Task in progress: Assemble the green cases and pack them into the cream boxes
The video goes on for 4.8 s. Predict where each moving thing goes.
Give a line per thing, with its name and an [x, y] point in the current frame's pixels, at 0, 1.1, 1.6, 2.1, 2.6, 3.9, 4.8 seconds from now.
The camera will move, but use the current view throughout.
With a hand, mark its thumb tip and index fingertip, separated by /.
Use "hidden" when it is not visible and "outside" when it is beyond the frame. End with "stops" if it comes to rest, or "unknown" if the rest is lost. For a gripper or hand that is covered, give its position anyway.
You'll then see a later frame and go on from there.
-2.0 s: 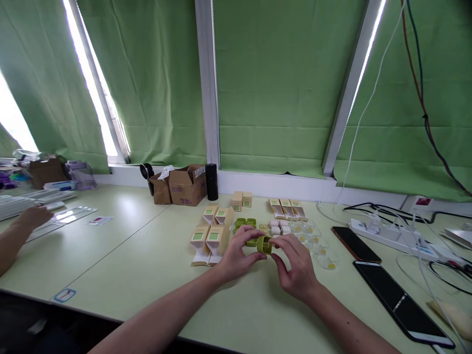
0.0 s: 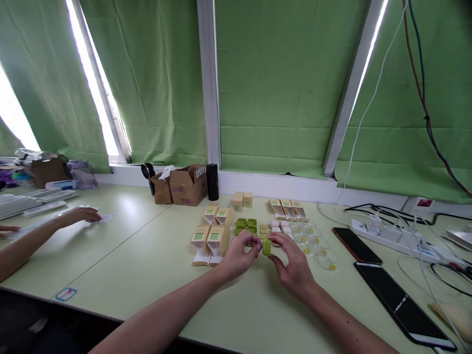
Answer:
small yellow loop: [261, 243] [261, 245] [261, 245] [261, 244] [261, 243] [261, 243] [263, 232]
left hand: [260, 245]/[259, 249] [260, 244]/[258, 247] [259, 243]/[257, 248] [252, 236]/[251, 235] [265, 255]/[266, 233] [264, 253]/[267, 235] [259, 251]/[264, 232]
right hand: [274, 254]/[268, 239] [273, 253]/[268, 238] [274, 253]/[269, 237] [277, 252]/[271, 235] [274, 254]/[267, 244] [275, 253]/[263, 245] [277, 241]/[272, 241]

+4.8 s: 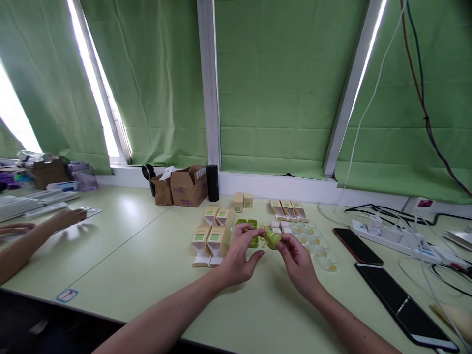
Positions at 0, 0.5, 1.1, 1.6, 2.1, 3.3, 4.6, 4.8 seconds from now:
green plastic case: [272, 240] [270, 246] [265, 238] [257, 228] [257, 229] [260, 234] [266, 243] [266, 244]
white rounded insert: hidden hidden hidden [289, 245] [289, 246] [279, 242] [274, 245] [274, 245]
small yellow loop: [264, 233] [262, 234] [260, 235] [249, 227] hidden hidden [257, 240] [258, 241]
left hand: [260, 251]/[265, 233] [263, 253]/[269, 233] [265, 246]/[263, 231] [256, 234]/[254, 222] [254, 235]/[257, 221] [260, 242]/[259, 225] [266, 255]/[265, 235] [266, 255]/[265, 236]
right hand: [278, 242]/[273, 242] [280, 237]/[274, 249] [289, 231]/[283, 238] [294, 242]/[289, 239] [298, 248]/[292, 245] [281, 245]/[277, 236] [275, 246]/[270, 244] [275, 244]/[270, 243]

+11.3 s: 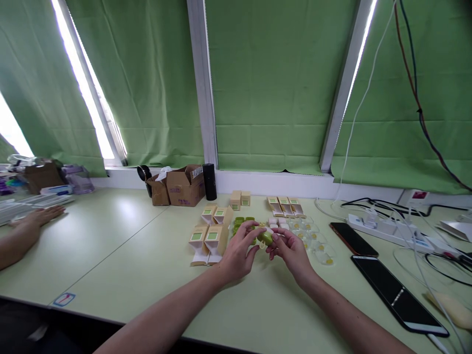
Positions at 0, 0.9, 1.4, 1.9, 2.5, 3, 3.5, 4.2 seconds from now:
green plastic case: [265, 237] [259, 218] [250, 219] [247, 219] [246, 218] [247, 219] [249, 219] [255, 223]
white rounded insert: [269, 232] [257, 221] [251, 215] [247, 215] [248, 215] [249, 216] [253, 221] [259, 226]
clear cover with yellow sticker: [325, 259] [325, 259] [327, 259] [328, 260] [282, 231] [272, 234] [268, 236] [267, 236]
left hand: [255, 247]/[266, 231] [263, 222]/[260, 219] [246, 213]/[251, 220] [243, 212]/[247, 219] [242, 213]/[246, 218] [243, 216]/[248, 220] [249, 219]/[251, 224] [256, 223]/[258, 227]
right hand: [272, 233]/[269, 232] [279, 230]/[273, 232] [288, 232]/[287, 232] [344, 262]/[335, 260] [285, 240]/[289, 237] [276, 236]/[273, 222] [265, 245]/[271, 225] [267, 238]/[273, 226]

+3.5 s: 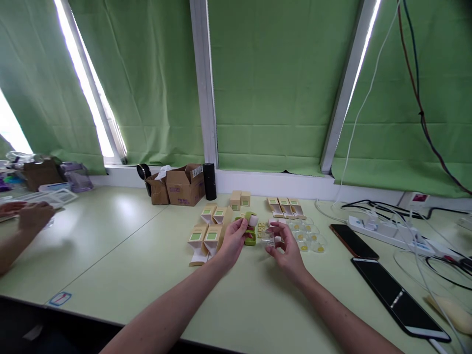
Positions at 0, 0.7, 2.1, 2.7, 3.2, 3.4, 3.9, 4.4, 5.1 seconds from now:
green plastic case: [249, 219] [255, 224] [260, 228] [261, 229] [262, 232] [262, 232] [265, 231] [267, 232] [269, 230]
white rounded insert: [253, 221] [259, 227] [264, 232] [265, 233] hidden hidden hidden hidden hidden
small yellow loop: hidden hidden [253, 223] [254, 223] [256, 223] [257, 224] hidden hidden [261, 237]
left hand: [249, 220]/[251, 225] [256, 224]/[258, 227] [261, 229]/[262, 230] [262, 230]/[262, 230] [263, 230]/[263, 227] [262, 229]/[261, 224] [265, 238]/[260, 223] stops
right hand: [265, 246]/[271, 226] [267, 239]/[273, 227] [266, 239]/[273, 227] [265, 239]/[272, 227] [264, 244]/[270, 227] [264, 243]/[270, 226] [268, 238]/[273, 223] [270, 237]/[271, 223] [279, 232]/[274, 223]

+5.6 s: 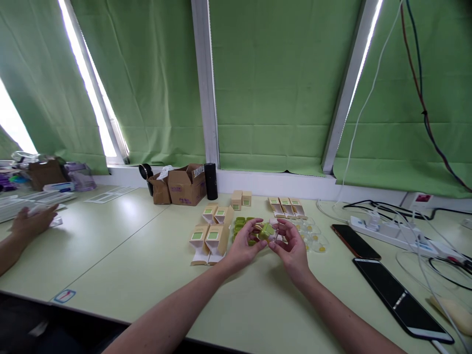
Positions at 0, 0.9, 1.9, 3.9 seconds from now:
green plastic case: [267, 232] [264, 236] [267, 249] [262, 250]
clear cover with yellow sticker: [271, 229] [266, 243] [267, 258] [263, 259]
cream cardboard box: [276, 206] [276, 206] [276, 206] [250, 216]
small yellow loop: [261, 235] [261, 233] [264, 246] hidden
left hand: [270, 242]/[264, 222] [268, 248]/[268, 231] [269, 262]/[269, 245] [243, 213]/[250, 220]
right hand: [269, 241]/[278, 221] [284, 231]/[287, 219] [286, 219]/[280, 221] [267, 259]/[256, 251]

